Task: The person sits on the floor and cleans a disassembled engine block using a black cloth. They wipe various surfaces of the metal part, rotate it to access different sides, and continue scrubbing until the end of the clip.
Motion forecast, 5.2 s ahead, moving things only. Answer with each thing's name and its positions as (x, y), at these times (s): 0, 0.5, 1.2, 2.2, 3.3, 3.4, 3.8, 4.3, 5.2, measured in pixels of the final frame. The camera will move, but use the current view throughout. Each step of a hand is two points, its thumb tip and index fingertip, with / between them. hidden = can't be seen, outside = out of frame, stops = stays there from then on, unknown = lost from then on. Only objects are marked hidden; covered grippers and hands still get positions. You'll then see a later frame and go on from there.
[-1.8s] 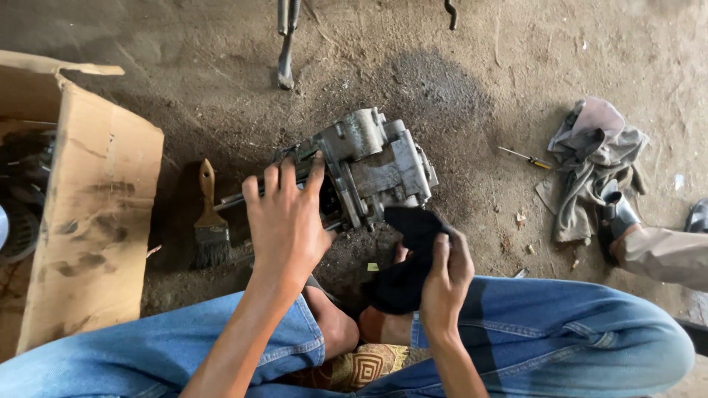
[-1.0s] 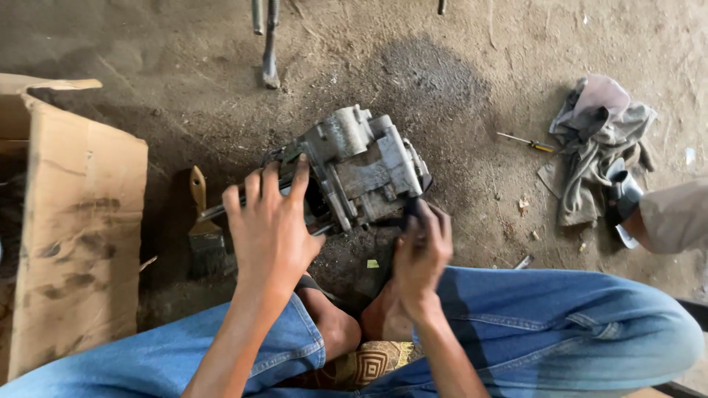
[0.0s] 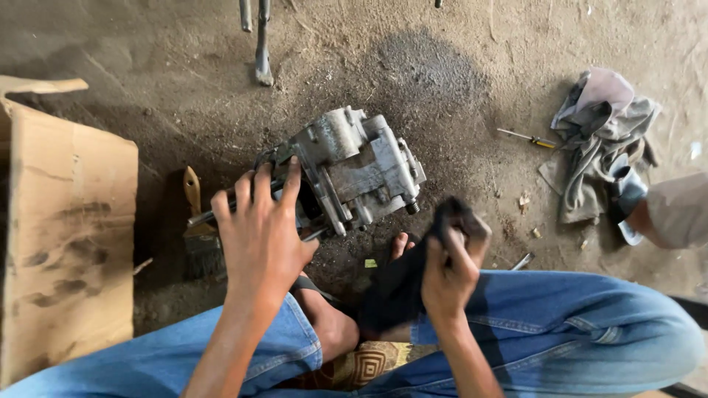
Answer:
black cloth: (407, 279) (387, 212) (394, 206) (386, 194) (451, 215) (434, 192) (403, 228) (444, 230) (420, 215)
left hand: (309, 241)/(292, 159) (303, 243)/(293, 162) (288, 237)/(296, 164) (312, 251)/(293, 169) (307, 240)/(296, 166) (297, 242)/(296, 166) (310, 241)/(292, 163) (310, 238)/(296, 164) (292, 244)/(297, 170)
right hand: (431, 236)/(432, 223) (414, 165)/(419, 165) (392, 168)/(391, 151) (372, 149)/(374, 134) (465, 202)/(467, 175) (401, 210)/(392, 180) (413, 220)/(399, 191) (461, 225)/(457, 197) (433, 214)/(424, 200)

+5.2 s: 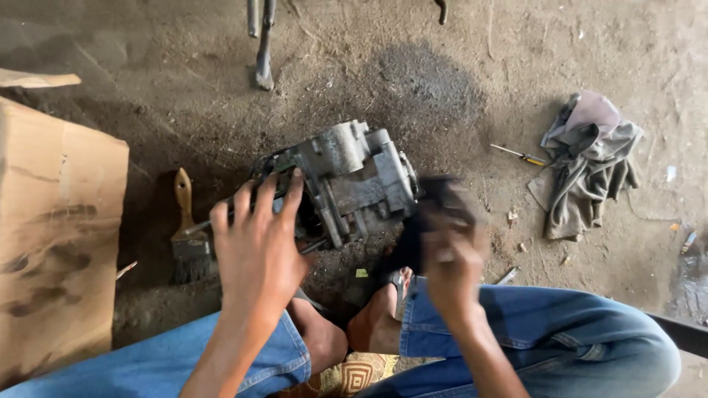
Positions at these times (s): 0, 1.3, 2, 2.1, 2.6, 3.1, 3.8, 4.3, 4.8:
black cloth: (416, 226) (401, 193) (392, 220) (385, 226) (413, 228) (396, 215) (418, 206) (399, 231) (399, 205)
grey metal engine block: (334, 186) (333, 186) (328, 182) (327, 182) (323, 183) (327, 183) (325, 190) (321, 192) (319, 193)
left hand: (283, 248)/(293, 172) (295, 253)/(295, 177) (282, 240)/(292, 171) (277, 238)/(290, 170) (285, 241)/(286, 168) (278, 233)/(289, 170) (301, 252)/(286, 173) (302, 256)/(294, 183) (298, 251)/(295, 184)
right hand: (427, 224)/(422, 210) (394, 227)/(393, 198) (394, 210)/(408, 202) (393, 201)/(407, 193) (435, 218)/(443, 218) (403, 214)/(416, 214) (435, 151)/(443, 140) (399, 214)/(391, 201) (395, 184)/(386, 188)

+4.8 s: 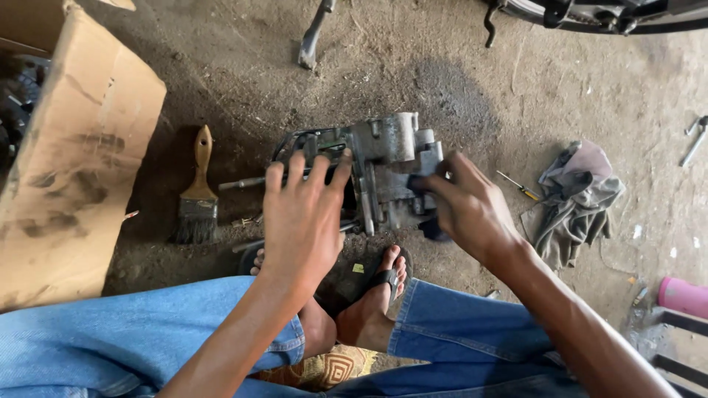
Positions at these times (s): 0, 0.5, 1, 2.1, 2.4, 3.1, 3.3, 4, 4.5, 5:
black cloth: (431, 205) (455, 215) (453, 214) (442, 243) (432, 218) (439, 228) (425, 205) (444, 233) (437, 241) (432, 222)
right hand: (431, 185)/(421, 187) (451, 193)/(449, 197) (449, 197)/(442, 196) (453, 221)/(428, 202) (445, 203)/(418, 192) (454, 218)/(426, 203) (439, 192)/(416, 180) (457, 209)/(428, 194) (451, 214)/(432, 195) (443, 187)/(427, 179)

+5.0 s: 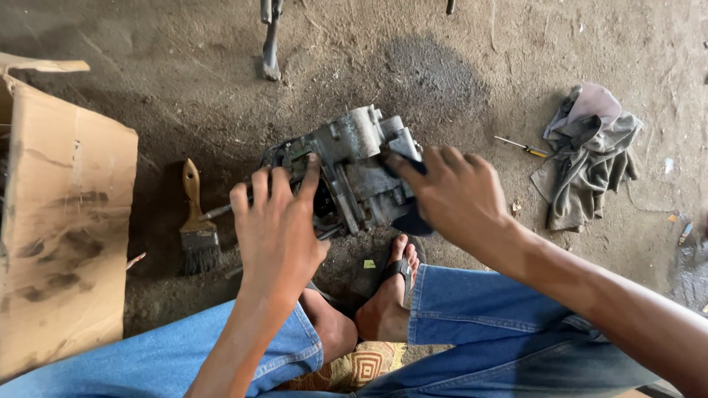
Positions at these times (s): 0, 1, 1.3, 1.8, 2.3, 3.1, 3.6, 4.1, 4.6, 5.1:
black cloth: (412, 210) (401, 217) (400, 217) (359, 213) (362, 236) (351, 210) (400, 207) (370, 187) (405, 201) (426, 207)
left hand: (319, 242)/(311, 166) (320, 242)/(313, 164) (318, 239)/(312, 162) (320, 241)/(312, 159) (301, 246)/(315, 166) (318, 242)/(315, 165) (316, 230)/(312, 160) (325, 243)/(313, 168) stops
right hand: (415, 173)/(399, 168) (417, 176)/(405, 160) (417, 205)/(402, 185) (370, 199)/(364, 162) (391, 187)/(382, 189) (355, 144)/(361, 94) (443, 169)/(430, 140) (378, 195)/(371, 148) (379, 122)/(380, 121) (439, 174)/(421, 172)

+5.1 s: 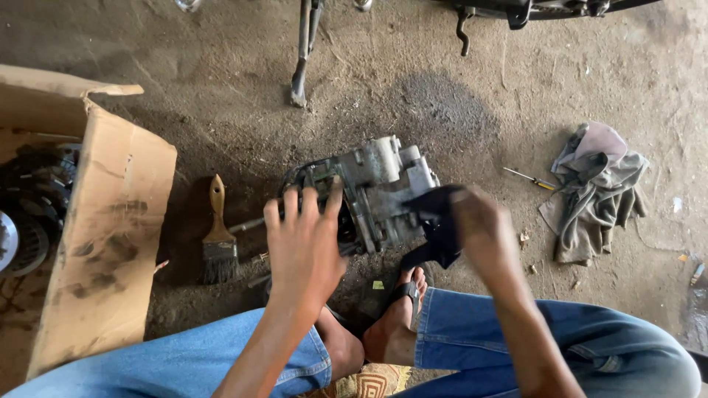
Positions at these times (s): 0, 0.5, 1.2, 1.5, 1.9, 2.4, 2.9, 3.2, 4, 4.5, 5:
black cloth: (437, 227) (411, 147) (418, 183) (424, 179) (463, 149) (433, 169) (445, 167) (438, 157) (361, 166) (418, 193) (389, 174)
grey metal engine block: (363, 196) (364, 199) (366, 212) (369, 212) (369, 215) (369, 211) (370, 212) (370, 210) (358, 209) (356, 208) (348, 212)
left hand: (341, 256)/(335, 183) (335, 256)/(334, 190) (339, 272)/(337, 193) (339, 272)/(339, 194) (337, 267)/(340, 192) (338, 270)/(340, 192) (335, 270)/(341, 192) (336, 267)/(341, 190) (336, 268)/(335, 194) (328, 256)/(323, 197) (324, 256)/(323, 203)
right hand: (450, 196)/(433, 194) (413, 161)/(411, 163) (437, 180)/(414, 179) (443, 171)/(418, 173) (466, 141)/(443, 131) (415, 174)/(417, 152) (454, 128)/(447, 133) (433, 155)/(428, 146) (363, 185)/(350, 176) (433, 223)/(410, 218) (368, 215)/(344, 201)

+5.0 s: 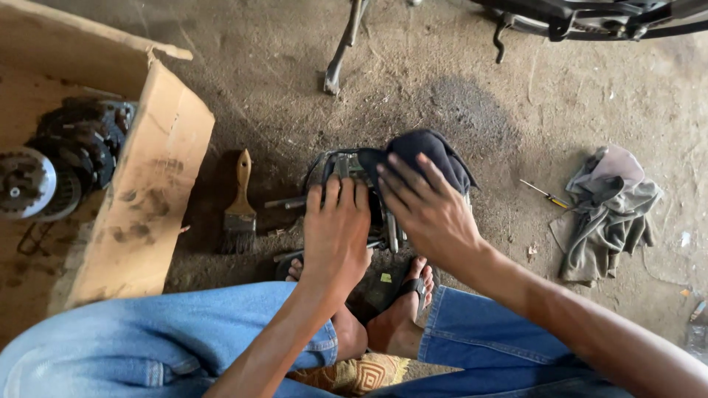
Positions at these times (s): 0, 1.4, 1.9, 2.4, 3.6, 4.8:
black cloth: (426, 164) (442, 208) (448, 203) (448, 217) (426, 224) (419, 217)
grey metal engine block: (378, 199) (389, 193) (392, 189) (399, 194) (407, 193) (408, 195)
right hand: (401, 201)/(379, 185) (409, 266)/(400, 231) (400, 242)/(391, 207) (408, 272)/(401, 230) (405, 249)/(413, 215) (401, 236)/(400, 199)

